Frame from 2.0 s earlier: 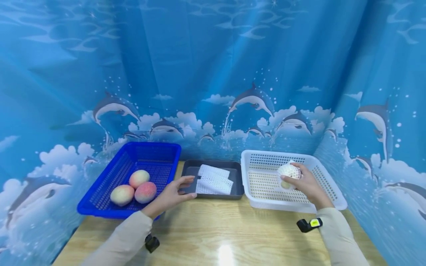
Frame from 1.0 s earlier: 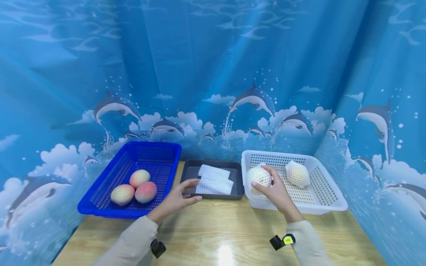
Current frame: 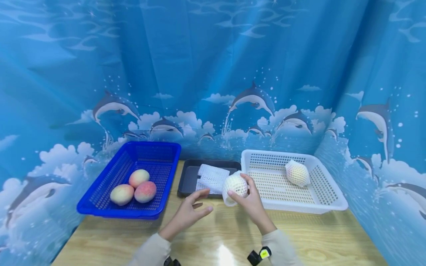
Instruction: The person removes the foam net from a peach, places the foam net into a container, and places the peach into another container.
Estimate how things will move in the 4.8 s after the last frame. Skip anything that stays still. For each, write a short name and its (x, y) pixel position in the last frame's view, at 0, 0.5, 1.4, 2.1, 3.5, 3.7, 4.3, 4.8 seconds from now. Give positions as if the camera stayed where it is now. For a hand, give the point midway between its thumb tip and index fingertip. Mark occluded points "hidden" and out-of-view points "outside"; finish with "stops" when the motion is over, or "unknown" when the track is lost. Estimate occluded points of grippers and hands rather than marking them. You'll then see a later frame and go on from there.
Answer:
yellow-pink peach: (235, 188) (225, 194) (221, 199) (224, 195) (223, 196) (222, 196) (219, 198) (214, 198)
white foam net: (234, 188) (225, 195) (221, 199) (224, 195) (223, 196) (223, 197) (221, 199) (219, 201)
right hand: (234, 183) (225, 188) (226, 191) (230, 188) (228, 191) (228, 191) (225, 194) (224, 197)

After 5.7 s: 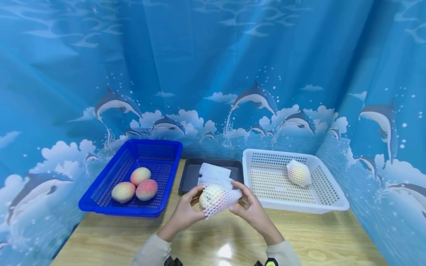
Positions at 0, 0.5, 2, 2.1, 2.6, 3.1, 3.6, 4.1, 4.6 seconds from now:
yellow-pink peach: (212, 198) (214, 202) (208, 201) (207, 201) (203, 201) (197, 201) (191, 202) stops
white foam net: (220, 199) (220, 203) (219, 201) (219, 201) (220, 201) (226, 199) (226, 183) (227, 165) (220, 165)
left hand: (208, 200) (209, 202) (205, 200) (204, 200) (204, 199) (198, 200) (191, 200) (187, 201) (187, 201)
right hand: (230, 194) (221, 201) (225, 200) (225, 200) (228, 199) (234, 195) (239, 184) (235, 167) (231, 163)

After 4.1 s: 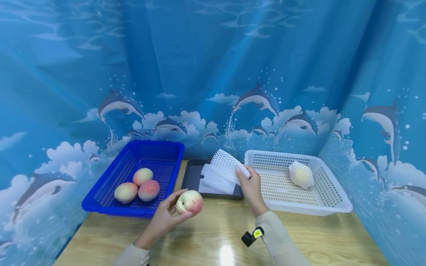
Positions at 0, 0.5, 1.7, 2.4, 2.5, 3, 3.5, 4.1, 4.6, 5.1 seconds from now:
yellow-pink peach: (190, 203) (190, 204) (188, 201) (175, 183) (175, 182) (166, 172) (161, 166) (157, 163) stops
white foam net: (229, 166) (222, 166) (221, 175) stops
left hand: (189, 202) (189, 202) (187, 199) (175, 181) (175, 179) (166, 169) (162, 163) (157, 160) stops
right hand: (237, 168) (233, 164) (231, 177) (230, 178) (230, 178) (232, 175) (232, 170) (228, 167) (226, 166) (230, 170)

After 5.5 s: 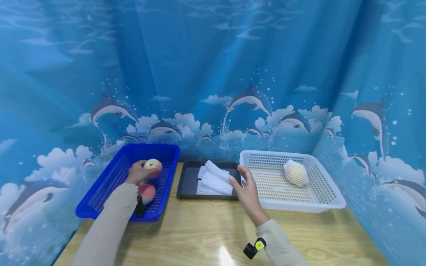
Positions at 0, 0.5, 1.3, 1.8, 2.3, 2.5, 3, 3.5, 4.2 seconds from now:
yellow-pink peach: (152, 168) (156, 173) (158, 183) stops
left hand: (151, 166) (154, 170) (157, 177) (157, 177) (157, 174) (157, 171) (160, 169) (164, 171) (174, 185)
right hand: (234, 171) (244, 171) (260, 173) (268, 173) (271, 174) (274, 172) (289, 165) (297, 163) (303, 163)

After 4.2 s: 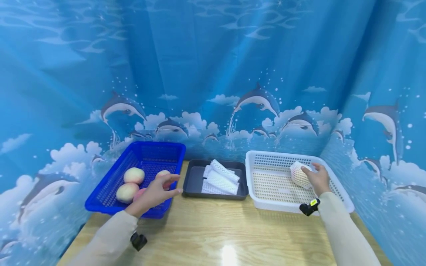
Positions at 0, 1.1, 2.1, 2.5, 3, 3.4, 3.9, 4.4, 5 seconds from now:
peach wrapped in white foam net: (302, 175) (302, 175) (299, 176) (297, 178) (296, 179) (298, 179) (301, 173) (293, 168) (276, 168)
left hand: (179, 183) (190, 196) stops
right hand: (310, 165) (310, 170) (306, 175) (304, 178) (300, 178) (303, 176) (305, 171) (297, 166) (280, 165)

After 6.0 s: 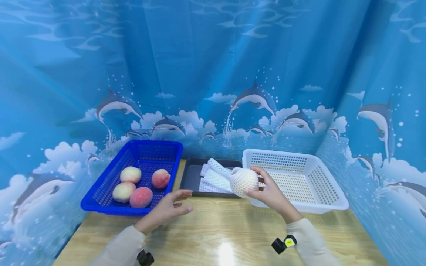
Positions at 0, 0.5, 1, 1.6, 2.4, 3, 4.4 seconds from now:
peach wrapped in white foam net: (244, 183) (227, 195) (219, 204) (218, 203) (222, 203) stops
right hand: (246, 179) (229, 192) (221, 202) (220, 199) (223, 197) (225, 197) (242, 212)

